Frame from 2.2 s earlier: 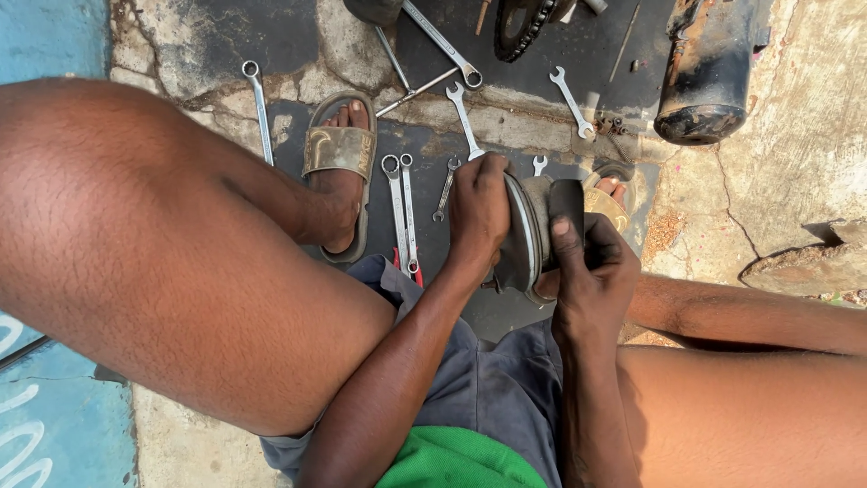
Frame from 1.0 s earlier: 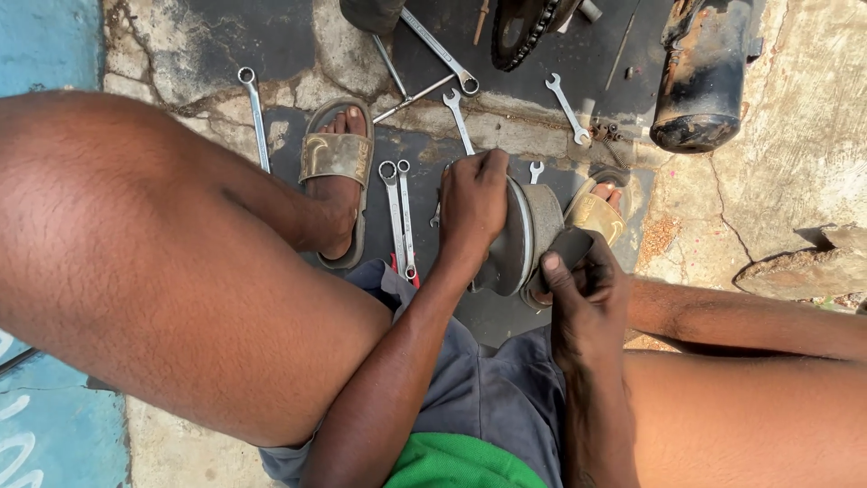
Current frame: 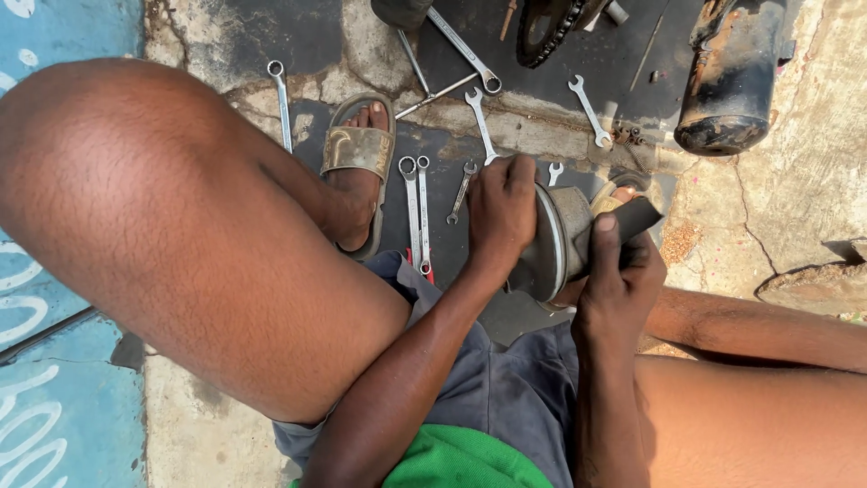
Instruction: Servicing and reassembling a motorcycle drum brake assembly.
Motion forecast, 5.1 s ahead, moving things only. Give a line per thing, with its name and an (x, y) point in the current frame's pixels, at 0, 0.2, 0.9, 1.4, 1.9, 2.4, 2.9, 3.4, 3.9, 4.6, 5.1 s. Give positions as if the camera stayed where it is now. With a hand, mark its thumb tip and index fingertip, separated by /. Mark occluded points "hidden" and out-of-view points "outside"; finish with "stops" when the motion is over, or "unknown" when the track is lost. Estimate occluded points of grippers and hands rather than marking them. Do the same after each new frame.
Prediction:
round drum brake plate with shoes: (549, 243) (544, 235) (531, 243) (536, 234) (534, 241) (545, 241) (544, 247) (539, 246) (549, 254) (546, 256) (534, 246)
dark piece of sandpaper: (627, 222) (602, 248) (587, 253) (611, 239) (586, 242) (597, 251) (594, 231) (593, 252) (611, 243) (607, 241) (590, 247)
left hand: (521, 160)/(522, 192) (520, 148)/(526, 183) (520, 164)/(520, 192) (530, 157)/(525, 192) (534, 162)/(526, 195) (538, 168)/(531, 202) (545, 173)/(534, 207) (544, 171)/(538, 202) (564, 176)/(557, 198) (561, 175)/(550, 197) (547, 164)/(536, 190)
right hand: (606, 217)/(591, 226) (574, 250)/(583, 246) (559, 256)/(563, 252) (575, 256)/(576, 247) (563, 259)/(563, 244) (572, 264)/(570, 240) (578, 233)/(570, 238) (569, 255)/(575, 241) (593, 233)/(582, 238) (585, 233)/(570, 246) (561, 246)/(560, 251)

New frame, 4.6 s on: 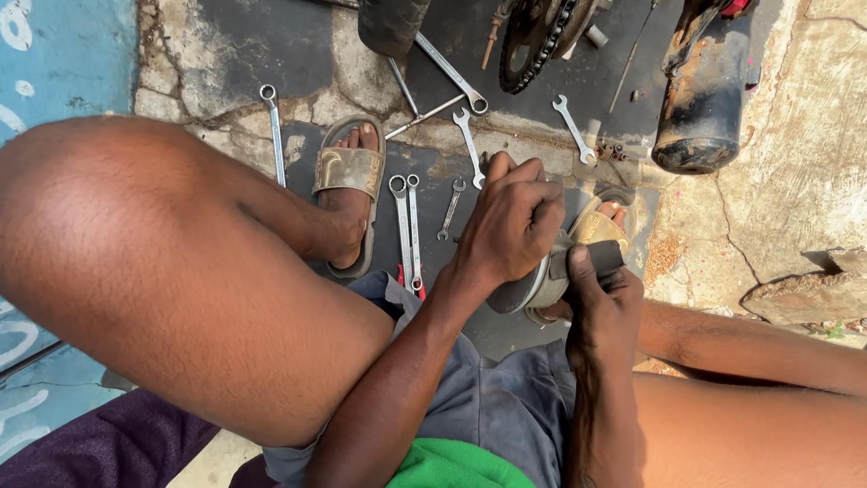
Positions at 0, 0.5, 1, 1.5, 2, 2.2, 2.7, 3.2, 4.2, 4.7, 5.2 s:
round drum brake plate with shoes: (538, 275) (526, 265) (534, 269) (526, 252) (539, 260) (536, 254) (530, 257) (550, 305) (524, 306) (529, 371) (513, 369)
dark piece of sandpaper: (597, 259) (581, 265) (598, 267) (592, 260) (633, 282) (623, 287) (661, 324) (634, 296) (579, 352) (577, 366) (561, 342)
left hand: (552, 195)/(541, 216) (538, 184)/(528, 209) (547, 192)/(532, 218) (521, 179)/(521, 208) (529, 182)/(529, 212) (525, 175)/(521, 210) (520, 178)/(518, 211) (544, 231)/(546, 250) (510, 224)/(513, 254) (513, 287)/(518, 314) (509, 298)/(506, 320)
right hand: (576, 251)/(562, 263) (552, 264)/(552, 268) (569, 256)/(564, 264) (560, 255)/(553, 261) (613, 268)/(599, 274) (577, 272)/(580, 286) (653, 269)/(625, 241) (695, 285)/(614, 284) (576, 335)/(587, 340) (567, 363)/(572, 362) (551, 337)/(562, 340)

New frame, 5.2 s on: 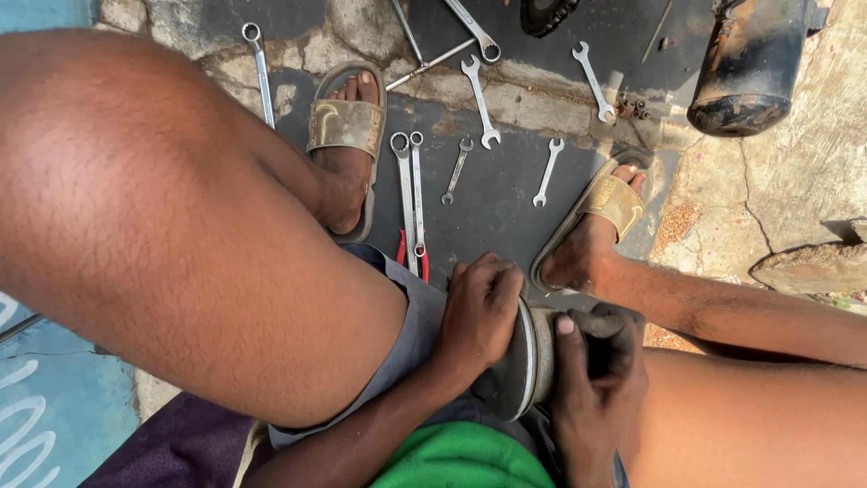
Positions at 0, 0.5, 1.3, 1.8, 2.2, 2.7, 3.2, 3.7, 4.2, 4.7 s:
dark piece of sandpaper: (576, 329) (574, 344) (578, 338) (578, 336) (581, 319) (575, 299) (620, 372) (647, 375) (578, 364) (576, 344)
left hand: (520, 281)/(515, 305) (521, 279)/(516, 306) (531, 281)/(523, 301) (518, 286)/(513, 305) (512, 283)/(512, 292) (514, 278)/(514, 292) (496, 264)/(503, 290) (513, 282)/(513, 311) (518, 287)/(519, 314) (527, 283)/(522, 310)
right hand: (565, 323)/(576, 327) (560, 344)/(574, 348) (561, 339)/(568, 337) (557, 343)/(574, 336) (561, 320)/(582, 317) (550, 297)/(565, 308) (628, 367)/(642, 361) (666, 362)/(700, 340) (575, 358)/(585, 364) (576, 341)/(585, 343)

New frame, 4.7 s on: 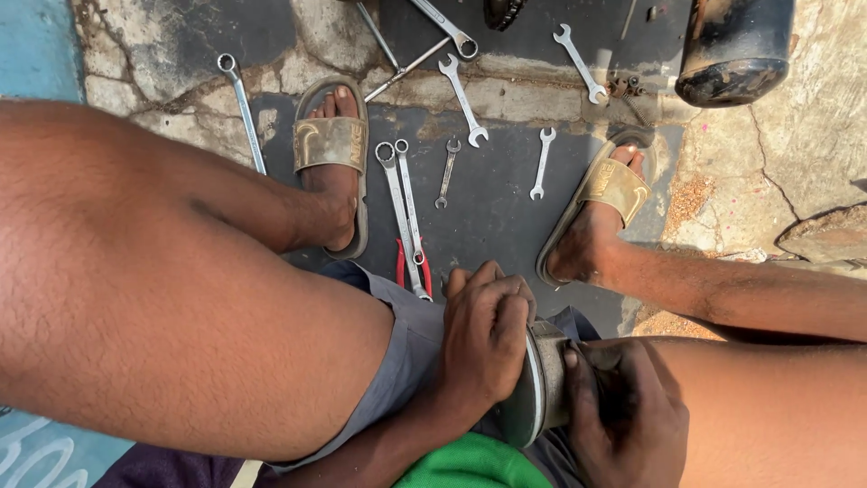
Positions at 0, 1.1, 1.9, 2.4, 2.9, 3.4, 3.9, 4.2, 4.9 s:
round drum brake plate with shoes: (535, 381) (529, 358) (532, 363) (537, 363) (538, 367) (535, 357) (521, 334) (524, 343) (527, 347)
dark piece of sandpaper: (577, 361) (608, 336) (563, 309) (571, 313) (594, 304) (597, 316) (547, 350) (573, 336) (550, 353)
left hand: (520, 300)/(518, 328) (505, 282)/(507, 309) (519, 283)/(514, 314) (522, 284)/(517, 316) (522, 284)/(519, 305) (517, 279)/(517, 307) (500, 257)/(506, 287) (508, 261)/(506, 290) (551, 267)/(553, 291)
right hand: (576, 358)/(586, 359) (612, 323)/(628, 321) (560, 312)/(575, 319) (567, 317)/(583, 330) (589, 300)/(600, 308) (603, 392)/(599, 333) (560, 382)/(538, 350) (576, 368)/(549, 346) (542, 407)/(526, 389)

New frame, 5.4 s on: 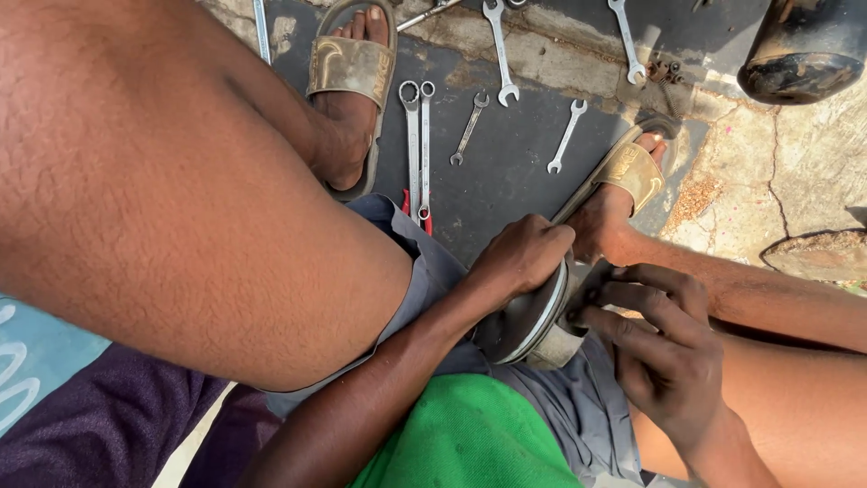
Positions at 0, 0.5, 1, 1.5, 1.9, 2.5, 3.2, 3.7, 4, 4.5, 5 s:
dark piece of sandpaper: (591, 290) (568, 345) (563, 349) (580, 335) (623, 310) (583, 348) (614, 289) (589, 347) (632, 295) (587, 310) (579, 341)
right hand: (617, 337)/(588, 309) (554, 392)/(550, 373) (559, 383)/(546, 378) (588, 359)/(576, 339) (669, 323)/(637, 307) (584, 392)/(574, 378) (651, 314)/(631, 284) (591, 372)/(585, 362) (672, 322)/(648, 294) (624, 342)/(594, 329) (592, 366)/(572, 355)

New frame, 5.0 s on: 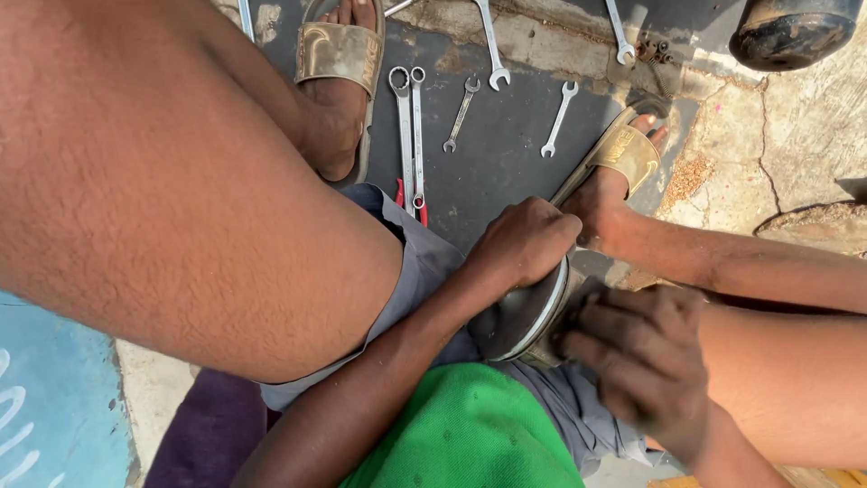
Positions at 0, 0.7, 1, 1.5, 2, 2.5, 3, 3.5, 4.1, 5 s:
round drum brake plate with shoes: (530, 309) (532, 299) (533, 294) (521, 286) (521, 282) (529, 279) (529, 275) (526, 266) (522, 287) (525, 291)
dark piece of sandpaper: (573, 319) (579, 305) (592, 283) (567, 309) (553, 307) (570, 284) (557, 317) (533, 320) (563, 298) (559, 310)
left hand: (566, 230)/(548, 257) (562, 221)/(551, 249) (561, 219)/(556, 246) (553, 216)/(551, 240) (549, 213)/(551, 241) (549, 208)/(543, 239) (539, 201)/(537, 227) (536, 193)/(533, 229) (531, 206)/(530, 239) (545, 213)/(540, 245)
right hand: (587, 343)/(567, 333) (588, 336)/(568, 329) (622, 310)/(602, 285) (589, 334)/(563, 330) (575, 334)/(550, 318) (610, 306)/(579, 278) (595, 333)/(567, 313) (572, 348)/(545, 319) (599, 327)/(574, 291) (588, 333)/(564, 315)

